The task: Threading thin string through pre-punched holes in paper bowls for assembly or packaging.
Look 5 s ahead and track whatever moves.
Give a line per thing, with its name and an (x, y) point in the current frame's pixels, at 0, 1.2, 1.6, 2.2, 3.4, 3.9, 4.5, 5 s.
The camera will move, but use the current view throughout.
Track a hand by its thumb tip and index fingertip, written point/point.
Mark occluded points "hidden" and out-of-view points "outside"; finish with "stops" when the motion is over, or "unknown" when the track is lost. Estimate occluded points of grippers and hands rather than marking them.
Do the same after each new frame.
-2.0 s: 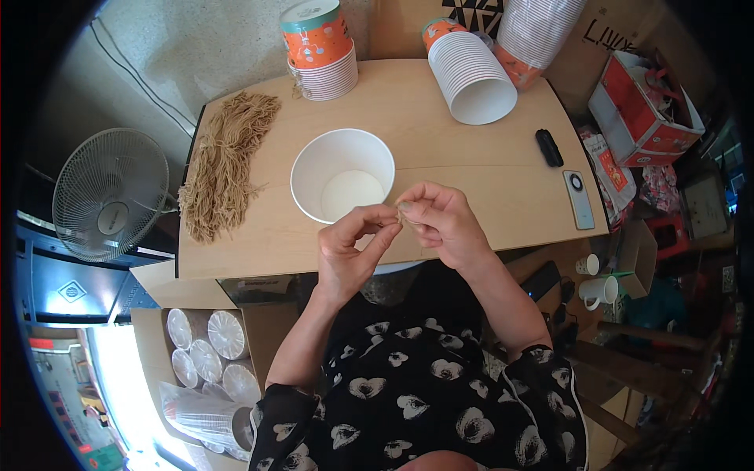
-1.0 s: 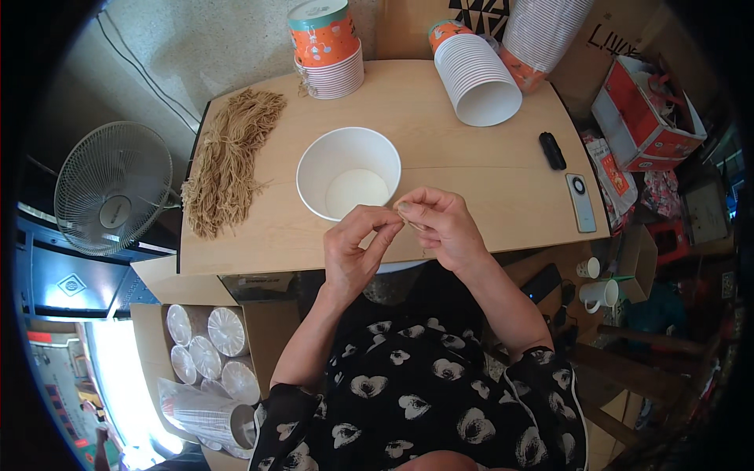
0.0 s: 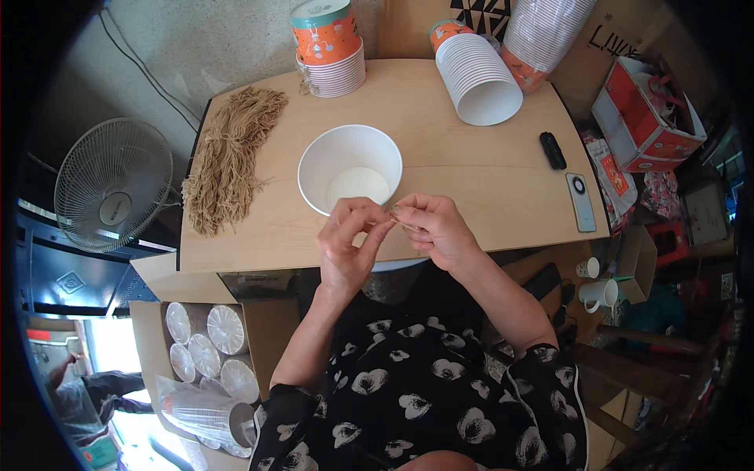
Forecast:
left hand: (388, 222)/(386, 216) (383, 210)/(381, 196) (390, 219)/(391, 213) (391, 207)/(399, 226) (391, 218)/(393, 208) (387, 220)/(389, 214) (381, 215)/(383, 215) (383, 215)/(381, 215)
right hand: (398, 208)/(396, 214) (400, 208)/(396, 207) (420, 210)/(418, 209) (431, 207)/(427, 199) (401, 210)/(403, 213) (403, 211)/(404, 215) (402, 233)/(395, 208) (405, 220)/(400, 201)

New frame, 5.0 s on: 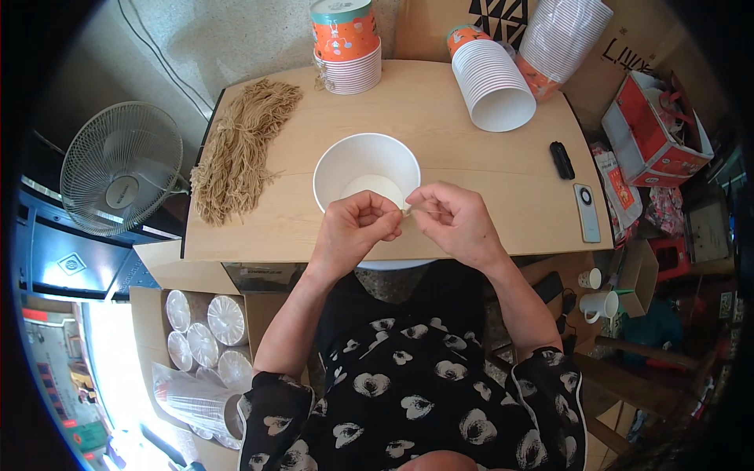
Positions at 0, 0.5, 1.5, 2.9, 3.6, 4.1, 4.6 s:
thin tan string: (406, 212) (407, 218) (404, 216) (409, 219) (409, 220) (409, 222) (411, 228)
left hand: (395, 214)/(394, 213) (398, 222)/(399, 221) (391, 214)/(397, 209) (402, 229)/(401, 222) stops
right hand: (417, 220)/(413, 201) (414, 224)/(410, 222) (414, 230)/(412, 221) (415, 214)/(413, 224) (414, 220)/(410, 222) (416, 219)/(414, 223) (422, 212)/(414, 217)

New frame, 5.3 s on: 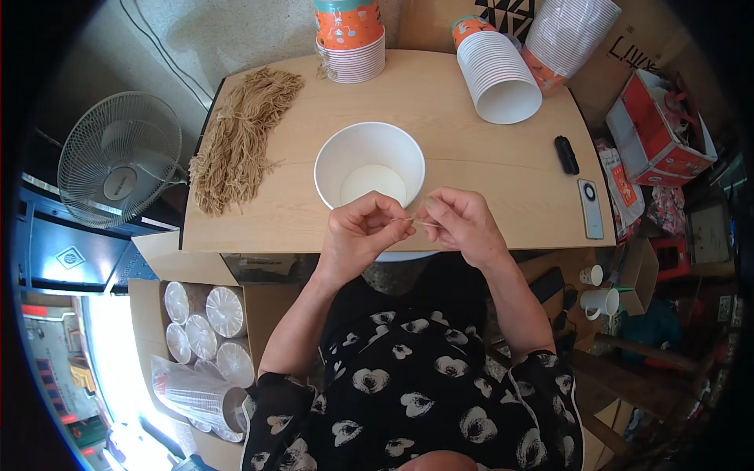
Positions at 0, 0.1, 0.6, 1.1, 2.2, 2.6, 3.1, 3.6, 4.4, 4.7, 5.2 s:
thin tan string: (417, 220) (417, 219) (416, 221) (417, 220) (418, 223) (419, 217) (421, 218) (433, 210) (462, 227) (478, 231) (503, 250)
left hand: (405, 223)/(402, 217) (406, 224)/(405, 220) (406, 225)/(407, 221) (409, 229)/(407, 222) (410, 228)/(408, 223) (406, 221)/(407, 206) (399, 228)/(414, 192) (402, 223)/(415, 189) (417, 224)/(416, 220) (413, 229)/(410, 227) (365, 226)/(358, 197)
right hand: (426, 206)/(421, 216) (420, 209)/(419, 217) (421, 214)/(422, 221) (427, 216)/(420, 210) (423, 219)/(423, 219) (425, 213)/(425, 216) (431, 210)/(431, 214) (442, 204)/(441, 206) (496, 238)/(501, 239) (562, 242)/(561, 240) (548, 217)/(543, 210)

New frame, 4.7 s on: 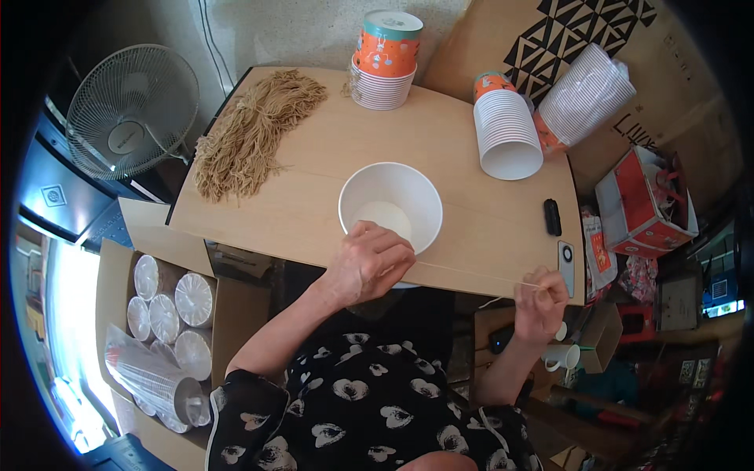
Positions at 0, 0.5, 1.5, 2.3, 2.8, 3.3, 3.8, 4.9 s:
orange paper bowl with white inside: (390, 204) (386, 189) (386, 189) (386, 189) (368, 199) stops
thin tan string: (469, 272) (485, 293) (408, 290) (434, 273) (435, 206) (378, 205) (375, 212) (419, 236)
left hand: (409, 259)/(408, 257) (364, 248)/(364, 220) (384, 312)/(381, 309) (335, 242)/(339, 229) (350, 205)/(350, 201) (349, 209)/(352, 203) (354, 213)/(355, 208) (371, 243)/(373, 238)
right hand: (541, 293)/(539, 291) (530, 270)/(527, 263) (440, 264)/(446, 246) (437, 275)/(435, 279) (444, 218)/(439, 215) (380, 213)/(383, 215) (374, 219)/(381, 222) (445, 238)/(446, 226)

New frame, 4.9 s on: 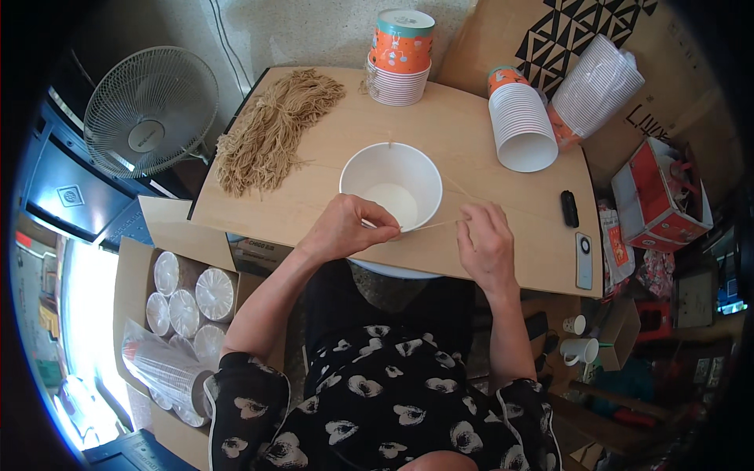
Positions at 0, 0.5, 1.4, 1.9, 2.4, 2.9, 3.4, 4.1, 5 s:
orange paper bowl with white inside: (391, 185) (393, 175) (428, 215) (436, 211) (438, 193) (427, 185) stops
thin tan string: (438, 224) (389, 166) (418, 194) (441, 200) (439, 201) (433, 188) (428, 189) (427, 191) (434, 199)
left hand: (391, 231)/(393, 227) (386, 210)/(396, 207) (417, 185)/(426, 194) (429, 195)/(437, 195) (427, 198)/(432, 203) (419, 192)/(423, 198) (416, 195)/(421, 183) (410, 196)/(409, 188) (416, 206)/(417, 200)
right hand: (463, 226)/(464, 214) (402, 212)/(378, 201) (431, 191)/(430, 185) (452, 209)/(456, 205) (450, 197)/(452, 193) (449, 176)/(445, 181) (434, 178)/(432, 184) (445, 176)/(440, 173) (430, 213)/(432, 210)

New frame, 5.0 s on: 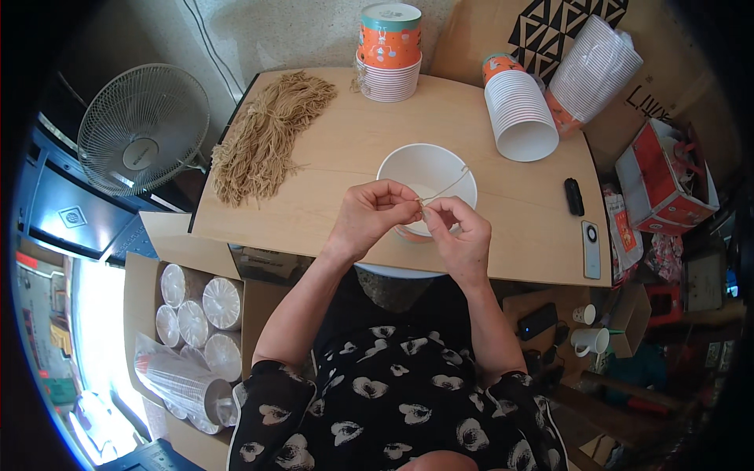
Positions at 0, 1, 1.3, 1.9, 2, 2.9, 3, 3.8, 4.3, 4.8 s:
orange paper bowl with white inside: (426, 187) (426, 189) (426, 197) (430, 203) (430, 203) (430, 203) (431, 203) (433, 203) (436, 205) (435, 208)
thin tan string: (431, 198) (427, 213) (426, 217) (428, 215) (428, 215) (424, 219) (425, 219) (430, 218) stops
left hand: (413, 206)/(414, 200) (419, 217)/(422, 211) (419, 219)/(416, 214) (418, 217)/(413, 213) (417, 217)/(413, 212) (419, 224)/(417, 217) (420, 225)/(417, 219) (419, 223)/(416, 217) (421, 227)/(420, 219) (411, 224)/(421, 197)
right hand: (428, 212)/(430, 209) (437, 202)/(430, 198) (432, 213)/(425, 209) (440, 206)/(434, 208) (437, 210)/(430, 208) (430, 217)/(426, 217) (430, 218)/(426, 217) (437, 211)/(433, 215) (434, 215)/(434, 223) (439, 210)/(437, 212)

